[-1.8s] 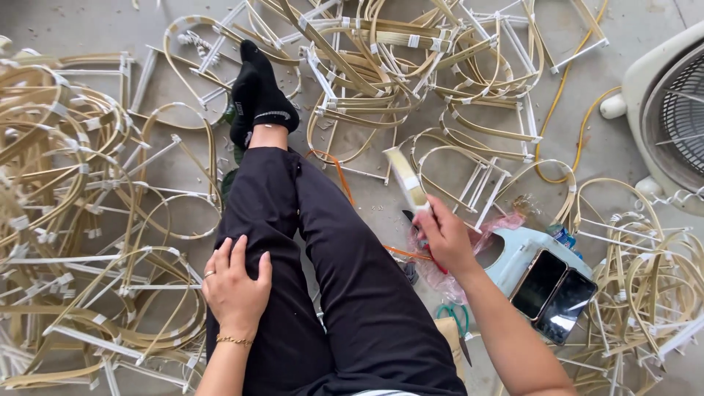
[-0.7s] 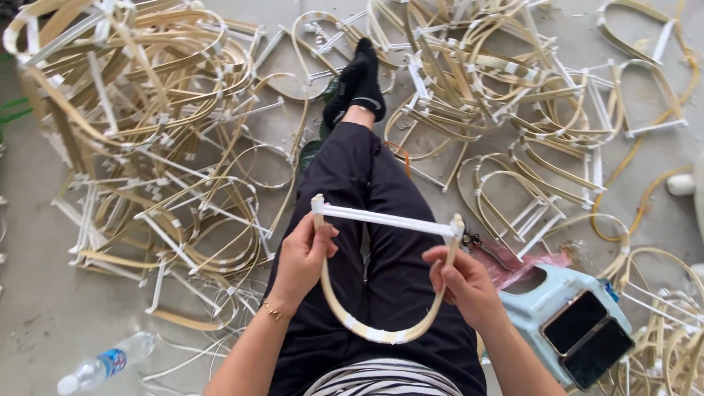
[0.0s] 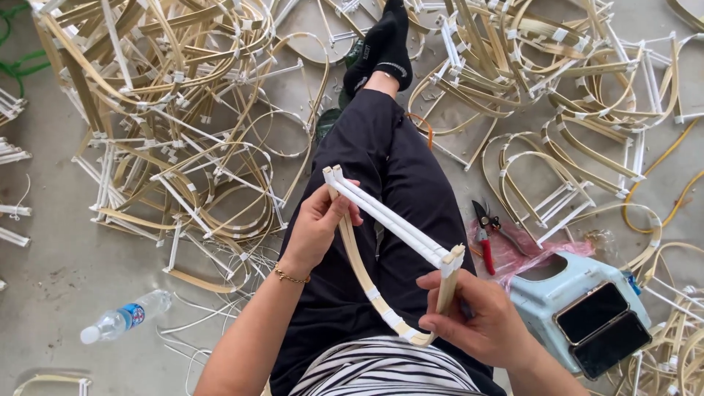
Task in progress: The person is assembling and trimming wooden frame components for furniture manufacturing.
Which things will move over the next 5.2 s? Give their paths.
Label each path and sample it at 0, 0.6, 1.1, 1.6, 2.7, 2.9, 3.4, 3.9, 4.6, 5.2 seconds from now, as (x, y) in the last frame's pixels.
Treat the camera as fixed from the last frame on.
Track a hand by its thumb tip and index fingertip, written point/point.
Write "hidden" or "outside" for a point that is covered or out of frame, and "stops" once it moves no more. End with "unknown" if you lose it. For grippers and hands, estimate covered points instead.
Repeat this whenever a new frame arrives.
U-shaped bamboo frame with white crossbar: (392, 259) (325, 252) (345, 260) (402, 316) (397, 329) (400, 329) (398, 337) (361, 337) (394, 339) (399, 314)
red-handled pruning shears: (487, 229) (487, 229) (509, 214) (503, 256) (432, 286) (423, 286) (422, 286) (426, 284) (429, 293) (435, 301)
left hand: (346, 197)/(357, 186) (370, 218)/(373, 233) (377, 226)/(387, 236) (399, 248)/(411, 249) (386, 262)/(394, 276) (386, 263)/(389, 277) (385, 266)/(390, 279) (386, 266)/(399, 277) (393, 274)/(402, 283) (403, 279)/(407, 291)
right hand: (424, 322)/(423, 286) (473, 265)/(484, 257) (486, 249)/(512, 234) (472, 312)/(468, 292) (446, 339)/(430, 273) (440, 338)/(427, 271) (442, 344)/(425, 271) (443, 337)/(426, 271) (436, 324)/(432, 283) (436, 330)/(428, 287)

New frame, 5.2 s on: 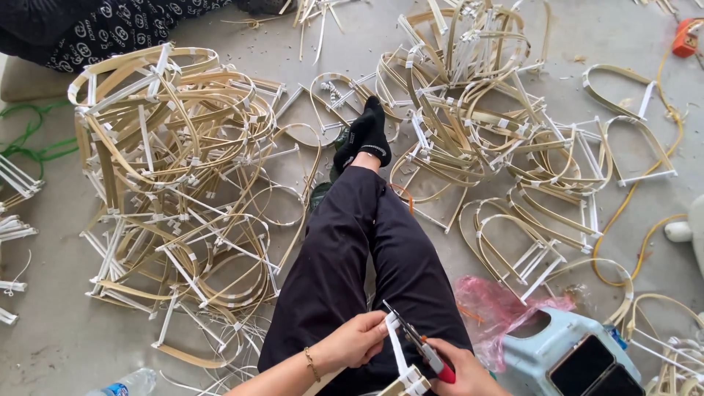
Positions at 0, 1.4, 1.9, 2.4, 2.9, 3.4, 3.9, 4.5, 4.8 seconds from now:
U-shaped bamboo frame with white crossbar: (391, 363) (376, 364) (383, 311) (347, 318) (402, 240) (389, 227) (376, 206) (449, 254) (451, 279)
red-handled pruning shears: (424, 346) (420, 361) (512, 287) (513, 295) stops
small dark gray rag: hidden hidden (461, 319) (461, 319) (461, 322) (484, 266) (435, 265) (417, 267) (413, 268)
left hand: (390, 327)/(395, 339) (384, 342)/(394, 341) (366, 251)/(359, 220) (294, 345)/(279, 324) (397, 286)/(400, 259) (388, 275)/(398, 252) (342, 260)/(337, 250) (343, 273)/(371, 265) (403, 303)/(409, 292)
right hand: (431, 385)/(417, 340) (435, 388)/(429, 370) (496, 303)/(496, 295) (448, 331)/(452, 312) (453, 337)/(450, 326) (487, 264)/(490, 249) (443, 280)/(435, 246) (411, 271)/(405, 271) (402, 274)/(398, 272)

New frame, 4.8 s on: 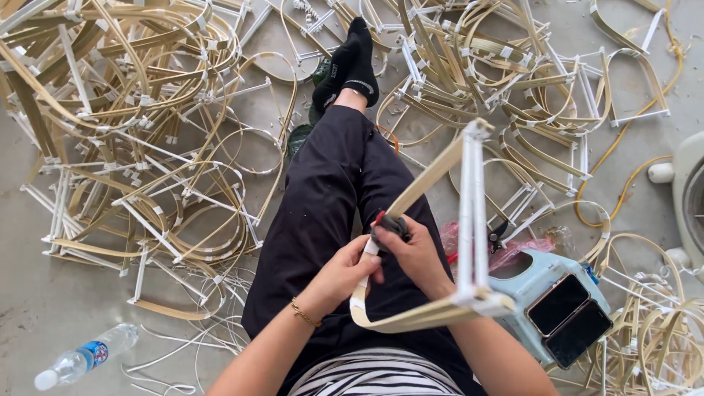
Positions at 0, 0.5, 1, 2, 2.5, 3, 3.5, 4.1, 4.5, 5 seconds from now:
U-shaped bamboo frame with white crossbar: (431, 236) (400, 228) (378, 152) (418, 237) (331, 184) (231, 122) hidden hidden hidden hidden
U-shaped bamboo frame with white crossbar: (515, 192) (515, 192) (515, 192) (515, 192) (515, 192) (515, 192) (485, 173) (383, 210) (357, 246) (373, 242)
small dark gray rag: (392, 228) (384, 225) (407, 253) (439, 177) (465, 263) stops
left hand: (379, 260)/(386, 247) (366, 273)/(375, 262) (315, 208)/(303, 196) (382, 287)/(391, 267) (213, 157)/(210, 152) (345, 231)/(350, 226) (347, 202)/(361, 202) (325, 218)/(329, 202) (309, 191)/(317, 179) (307, 199)/(319, 188)
right hand: (380, 231)/(375, 227) (370, 232)/(377, 209) (397, 261)/(382, 226) (450, 185)/(443, 164) (466, 255)/(484, 245) (478, 211)/(482, 207) (460, 257)/(473, 246) (436, 221)/(425, 199) (396, 301)/(394, 267) (415, 282)/(417, 254)

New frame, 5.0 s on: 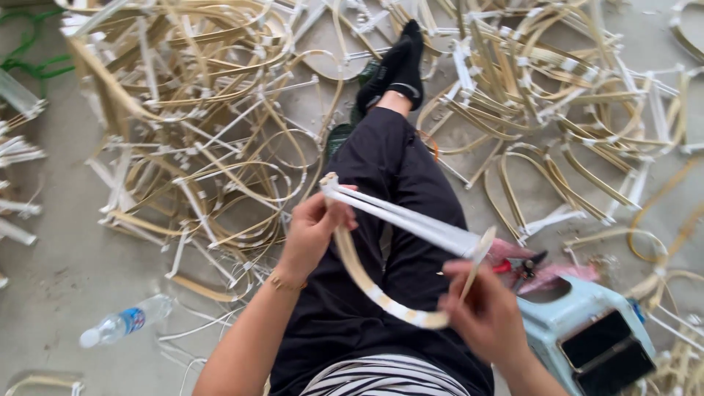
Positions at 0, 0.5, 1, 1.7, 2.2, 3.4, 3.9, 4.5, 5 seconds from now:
U-shaped bamboo frame with white crossbar: (405, 253) (447, 280) (369, 268) (356, 244) (379, 251) (412, 323) (411, 322) (412, 327) (390, 262)
red-handled pruning shears: (519, 267) (519, 267) (519, 267) (527, 251) (567, 247) (434, 290) (446, 284) (442, 285) (499, 210)
left hand: (342, 202)/(355, 192) (438, 321)/(426, 270) (456, 237)/(461, 239) (377, 235)/(383, 219) (402, 243)/(413, 218) (404, 259)/(420, 246) (406, 258)/(416, 260) (408, 263)/(408, 273) (396, 194)/(396, 164)
right hand: (444, 299)/(449, 270) (456, 264)/(445, 253) (412, 269)/(404, 267) (503, 246)/(535, 265) (550, 243)/(574, 246) (441, 329)/(443, 319) (460, 331)/(439, 263) (448, 315)/(440, 275) (486, 234)/(500, 210)

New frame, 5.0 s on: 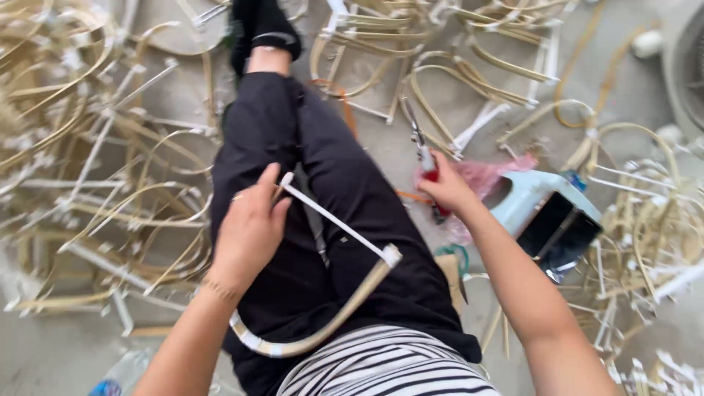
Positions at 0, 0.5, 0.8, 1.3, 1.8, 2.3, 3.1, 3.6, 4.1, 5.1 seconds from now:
U-shaped bamboo frame with white crossbar: (308, 275) (310, 245) (312, 210) (343, 204) (324, 205) (358, 201) (335, 196) (313, 198) (342, 199) (356, 188)
red-handled pruning shears: (424, 154) (451, 159) stops
small dark gray rag: (438, 212) (441, 195) (443, 200) (329, 168) (345, 169) (350, 208) (360, 96) (333, 179) (324, 182) (336, 187)
left hand: (286, 201)/(273, 167) (247, 292)/(227, 269) (274, 248)/(280, 231) (299, 261)/(306, 235) (286, 263)/(292, 240) (255, 253)/(283, 229) (309, 267)/(320, 232) (310, 269)/(317, 241) (306, 265)/(313, 223) (231, 240)/(268, 221)
right hand: (419, 184)/(427, 152) (435, 190)/(460, 180) (449, 193)/(445, 184) (310, 174)/(335, 122) (329, 180)/(330, 169) (334, 224)/(328, 223) (333, 132)/(339, 117) (312, 196)/(315, 172) (307, 197)/(315, 159) (349, 203)/(342, 194)

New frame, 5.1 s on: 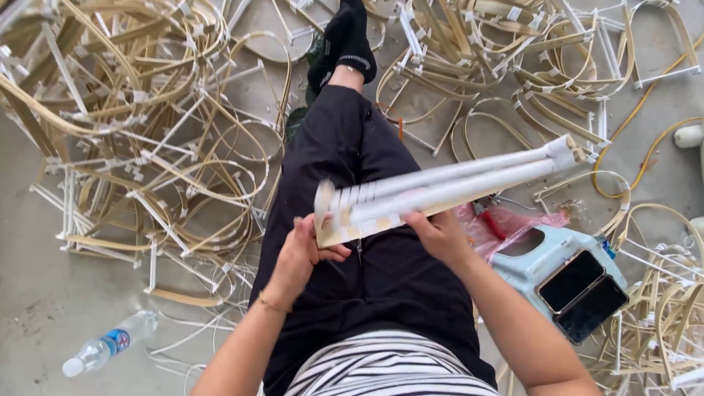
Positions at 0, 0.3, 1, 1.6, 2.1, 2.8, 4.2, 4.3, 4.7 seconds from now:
U-shaped bamboo frame with white crossbar: (424, 198) (396, 228) (418, 207) (364, 240) (336, 237) (168, 111) stops
U-shaped bamboo frame with white crossbar: (500, 145) (500, 145) (500, 145) (500, 145) (500, 145) (509, 156) (443, 241) (440, 239) (426, 231)
small dark gray rag: (395, 199) (399, 200) (384, 212) (388, 218) (429, 191) (467, 239) hidden hidden hidden
left hand: (301, 222)/(332, 214) (362, 256)/(383, 236) (364, 246)/(373, 219) (367, 239)/(379, 226) (326, 223)/(330, 203) (343, 206)/(322, 171) (400, 219)/(425, 201) (394, 220)/(417, 197) (397, 219)/(407, 191)
right hand: (407, 213)/(402, 205) (400, 219)/(396, 206) (376, 217)/(387, 185) (370, 226)/(372, 211) (413, 198)/(425, 170) (460, 189)/(474, 179) (481, 265)/(451, 236) (448, 272)/(443, 219) (416, 244)/(424, 215)

